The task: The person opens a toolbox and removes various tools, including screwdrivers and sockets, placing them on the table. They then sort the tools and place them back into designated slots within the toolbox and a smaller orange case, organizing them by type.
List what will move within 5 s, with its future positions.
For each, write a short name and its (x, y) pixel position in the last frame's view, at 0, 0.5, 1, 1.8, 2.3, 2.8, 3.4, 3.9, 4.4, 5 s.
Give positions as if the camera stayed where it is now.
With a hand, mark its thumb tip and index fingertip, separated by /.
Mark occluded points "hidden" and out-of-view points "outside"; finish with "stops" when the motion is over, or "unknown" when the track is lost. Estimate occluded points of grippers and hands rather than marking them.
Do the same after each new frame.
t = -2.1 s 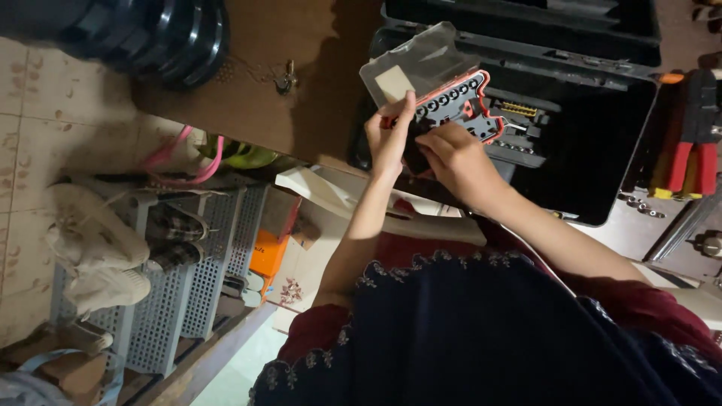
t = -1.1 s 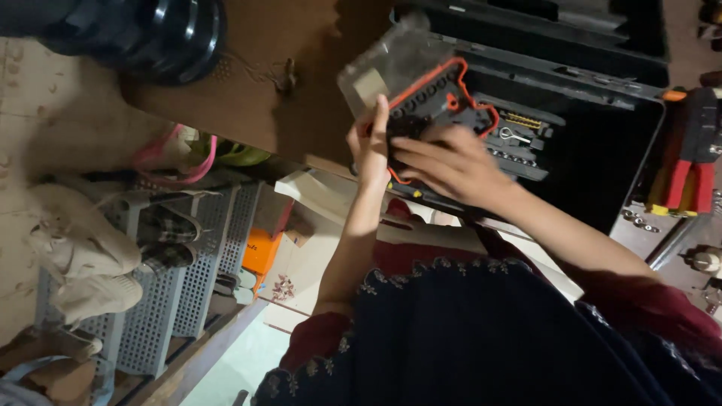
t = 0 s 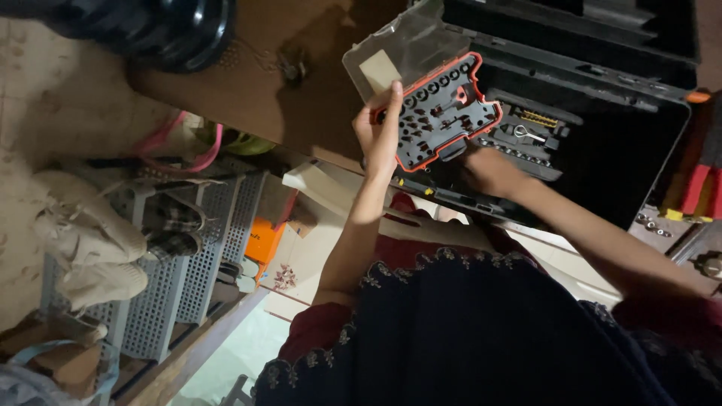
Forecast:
orange socket case with clear lid: (442, 115) (465, 106) (453, 100) (427, 112) (438, 110) (450, 98) (452, 111) (435, 125) (439, 123) (450, 111)
left hand: (404, 83)/(399, 89) (427, 80)/(424, 86) (424, 88)/(419, 90) (390, 89)/(386, 93) (396, 87)/(402, 91) (402, 89)/(413, 97) (395, 94)/(409, 99) (378, 98)/(397, 105) (383, 95)/(402, 104) (397, 90)/(411, 103)
right hand: (471, 169)/(466, 163) (440, 126)/(436, 107) (432, 130)/(431, 107) (460, 150)/(460, 148) (456, 147)/(448, 142) (421, 125)/(415, 123) (458, 142)/(463, 130) (504, 199)/(496, 199) (486, 188)/(487, 188) (428, 155)/(420, 152)

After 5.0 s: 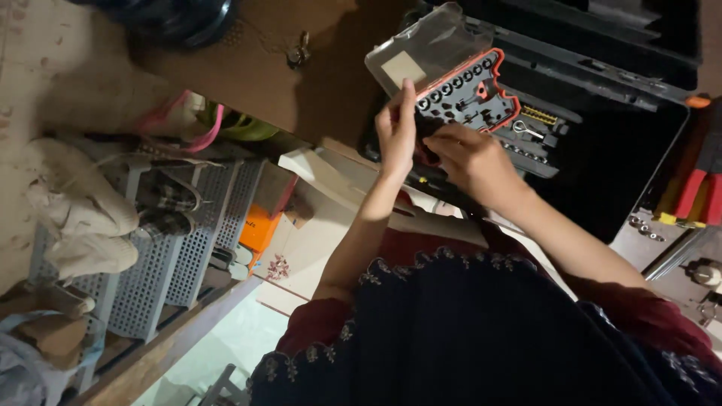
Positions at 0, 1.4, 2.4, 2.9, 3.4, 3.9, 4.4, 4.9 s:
orange socket case with clear lid: (465, 106) (410, 102) (440, 115) (405, 116) (479, 122) (536, 119) (514, 125) (509, 136)
left hand: (412, 81)/(425, 95) (346, 93)/(368, 105) (382, 88)/(403, 97) (342, 102)/(360, 108) (417, 91)/(435, 101) (481, 71)/(498, 79) (459, 82)/(471, 102) (463, 94)/(475, 106)
right hand: (438, 150)/(430, 146) (473, 176)/(472, 176) (481, 115)/(481, 90) (518, 161)/(514, 145) (589, 204)/(575, 188) (533, 211)/(536, 214) (553, 197)/(539, 192) (553, 137)/(553, 123)

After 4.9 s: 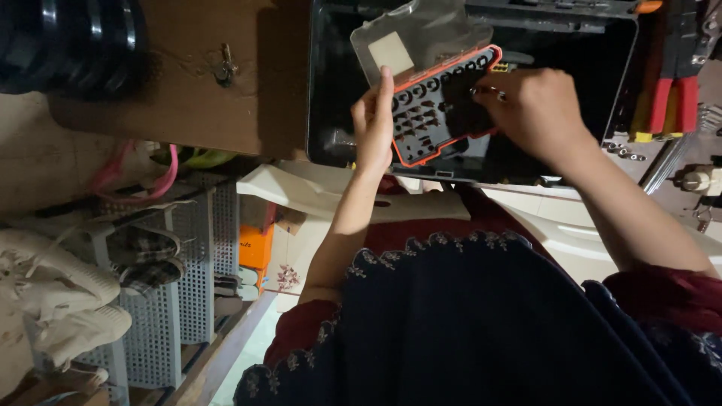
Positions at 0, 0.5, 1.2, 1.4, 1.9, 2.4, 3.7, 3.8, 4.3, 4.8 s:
orange socket case with clear lid: (444, 108) (447, 121) (434, 116) (396, 107) (388, 109) (320, 99) (584, 142) (626, 153) (647, 140) (592, 204)
small metal socket adapter: (475, 91) (458, 97) (435, 105) (393, 99) (382, 102) (310, 89) (585, 129) (627, 142) (645, 131) (590, 196)
thin metal rod bit: hidden hidden hidden hidden hidden hidden (665, 142) (715, 153) outside hidden
left hand: (385, 79)/(405, 86) (395, 86)/(410, 104) (378, 84)/(401, 87) (331, 88)/(355, 91) (309, 85)/(340, 93) (235, 89)/(264, 85) (558, 75)/(545, 87) (604, 86)/(593, 101) (622, 88)/(608, 100) (556, 164)/(558, 168)
right hand: (487, 98)/(483, 83) (482, 109)/(484, 97) (465, 111)/(448, 88) (510, 86)/(506, 67) (520, 181)/(519, 181) (423, 178)/(415, 167) (691, 157)/(688, 134) outside/(717, 138) outside (678, 179)/(672, 163)

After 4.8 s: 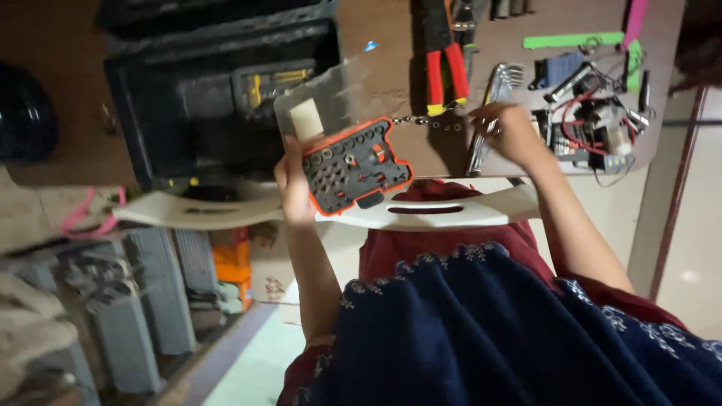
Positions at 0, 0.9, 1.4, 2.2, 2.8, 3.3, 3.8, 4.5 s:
orange socket case with clear lid: (354, 167) (335, 224) (339, 217) (336, 222) (344, 218) stops
small metal socket adapter: (350, 160) (330, 220) (333, 213) (331, 217) (339, 213) stops
left hand: (288, 136)/(317, 140) (274, 218)/(298, 212) (283, 215)/(304, 219) (282, 213)/(305, 224) (285, 215)/(311, 210) stops
right hand: (481, 132)/(471, 118) (421, 145)/(420, 132) (398, 133)/(391, 124) (403, 136)/(396, 118) (414, 138)/(404, 117) (413, 120)/(399, 105) (394, 128)/(399, 117) (401, 124)/(405, 108)

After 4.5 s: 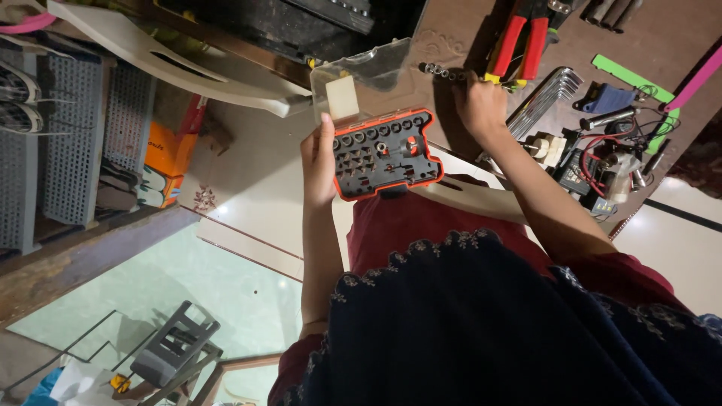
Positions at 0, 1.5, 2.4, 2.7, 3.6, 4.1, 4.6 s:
orange socket case with clear lid: (385, 156) (392, 123) (450, 94) (456, 96) (437, 96) (329, 106) (378, 103)
small metal socket adapter: (381, 148) (386, 113) hidden hidden (429, 85) (310, 107) (358, 98)
chrome socket: hidden (449, 81) (399, 107) (397, 100) (388, 96) (285, 114) (331, 105)
left hand: (323, 121)/(348, 134) (327, 97)/(343, 123) (384, 74)/(409, 67) (392, 70)/(418, 65) (379, 102)/(379, 94) (265, 110)/(291, 98) (318, 98)/(325, 89)
right hand: (460, 86)/(473, 70) (448, 92)/(446, 69) (396, 115)/(397, 100) (398, 113)/(400, 108) (504, 25)/(506, 6) (436, 68)/(432, 55) (458, 44)/(471, 25)

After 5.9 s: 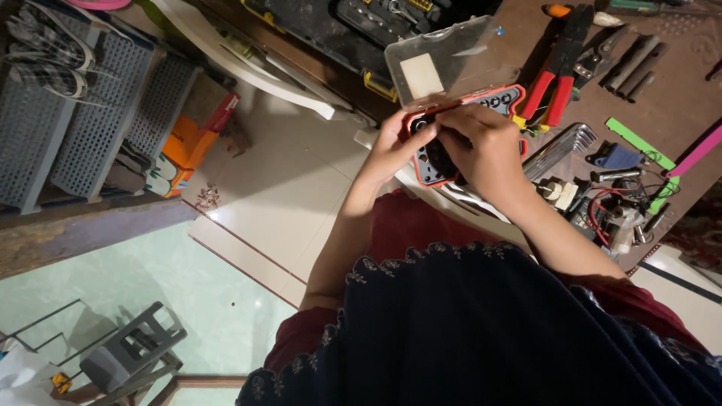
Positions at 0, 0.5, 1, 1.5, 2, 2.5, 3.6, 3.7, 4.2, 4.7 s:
orange socket case with clear lid: (465, 135) (467, 152) (472, 154) (474, 159) (472, 153) (401, 140) (467, 150) (468, 151) (467, 149) (464, 144)
small metal socket adapter: hidden hidden hidden hidden (470, 143) (396, 132) hidden hidden hidden hidden
chrome socket: (435, 118) hidden hidden hidden hidden (364, 121) hidden hidden hidden (440, 124)
left hand: (439, 129)/(438, 100) (442, 139)/(443, 117) (450, 139)/(450, 123) (446, 142)/(452, 122) (445, 138)/(451, 111) (366, 115)/(375, 103) (434, 122)/(438, 113) (442, 127)/(444, 112) (452, 130)/(451, 104) (433, 113)/(444, 106)
right hand: (440, 132)/(440, 122) (451, 139)/(441, 132) (454, 141)/(450, 135) (460, 148)/(443, 132) (493, 118)/(496, 104) (493, 115)/(490, 107) (463, 135)/(466, 124) (457, 136)/(460, 126) (460, 134)/(462, 126) (473, 134)/(478, 114)

